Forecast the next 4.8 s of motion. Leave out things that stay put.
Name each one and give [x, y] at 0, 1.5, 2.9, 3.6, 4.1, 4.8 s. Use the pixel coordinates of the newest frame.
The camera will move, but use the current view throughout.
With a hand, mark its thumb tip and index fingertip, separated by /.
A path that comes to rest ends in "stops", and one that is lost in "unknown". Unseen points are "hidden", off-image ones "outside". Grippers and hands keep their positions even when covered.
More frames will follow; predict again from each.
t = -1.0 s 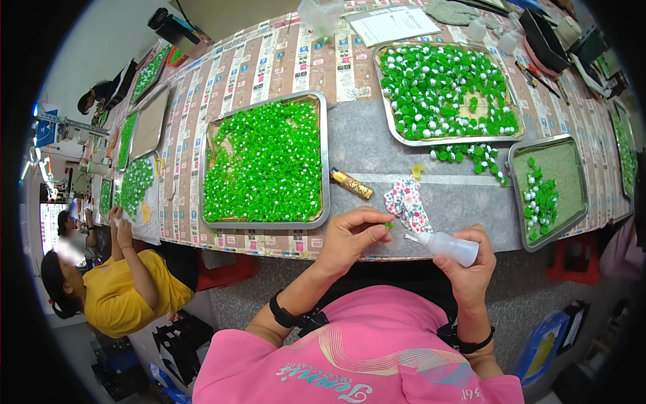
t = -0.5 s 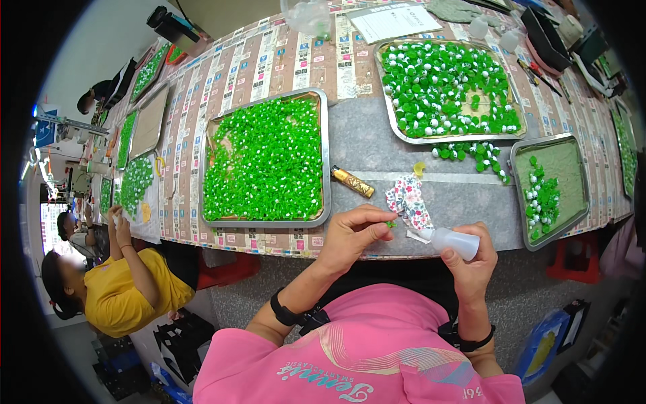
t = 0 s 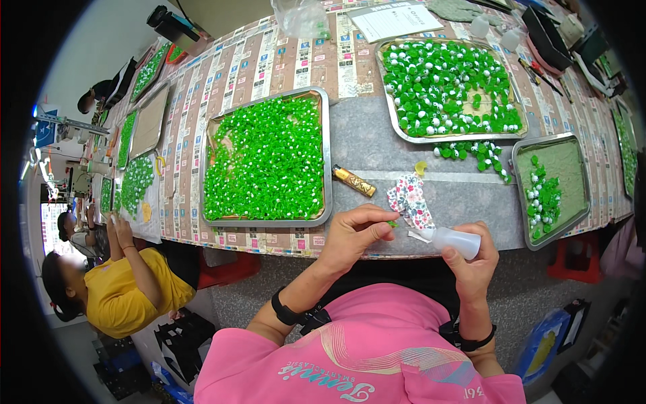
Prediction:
translucent plastic glue bottle: [455, 242] [453, 241] [451, 203] stops
small green plastic piece: [393, 223] [390, 222] [384, 223] [394, 233] [412, 246] [414, 249]
white and green plastic toy piece: hidden hidden hidden [473, 204] [421, 246] [421, 249]
left hand: [387, 227]/[394, 218] [387, 224]/[395, 220] [378, 223]/[386, 217] [387, 232]/[395, 226] [405, 244]/[414, 240] [409, 247]/[417, 243]
right hand: [441, 251]/[456, 233] [438, 250]/[454, 232] [448, 217]/[459, 190] [472, 211]/[473, 200] [424, 255]/[426, 239] [426, 257]/[428, 243]

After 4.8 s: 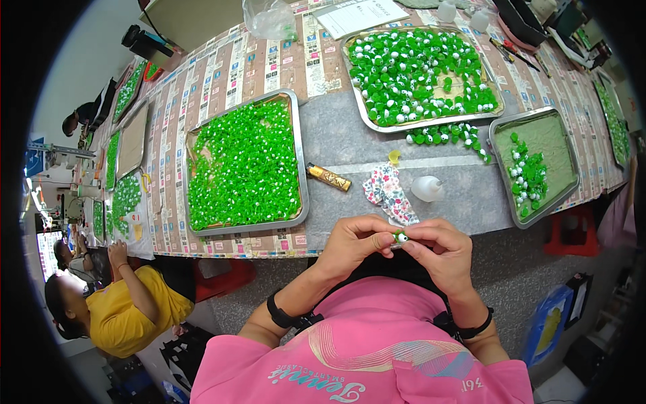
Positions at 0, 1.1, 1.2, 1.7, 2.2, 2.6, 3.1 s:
white and green plastic toy piece: [402, 238] [408, 240] [405, 242] [401, 238] [397, 237] [407, 234] [542, 184]
left hand: [390, 238]/[398, 233] [397, 237]/[398, 232] [396, 236]/[397, 233] [392, 234]/[401, 220] [386, 230]/[401, 223] [386, 226]/[400, 222] [274, 189]/[272, 172]
right hand: [408, 246]/[408, 232] [413, 245]/[414, 233] [412, 247]/[413, 236] [406, 247]/[403, 233] [404, 244]/[403, 228] [414, 242]/[416, 227] [540, 188]/[547, 182]

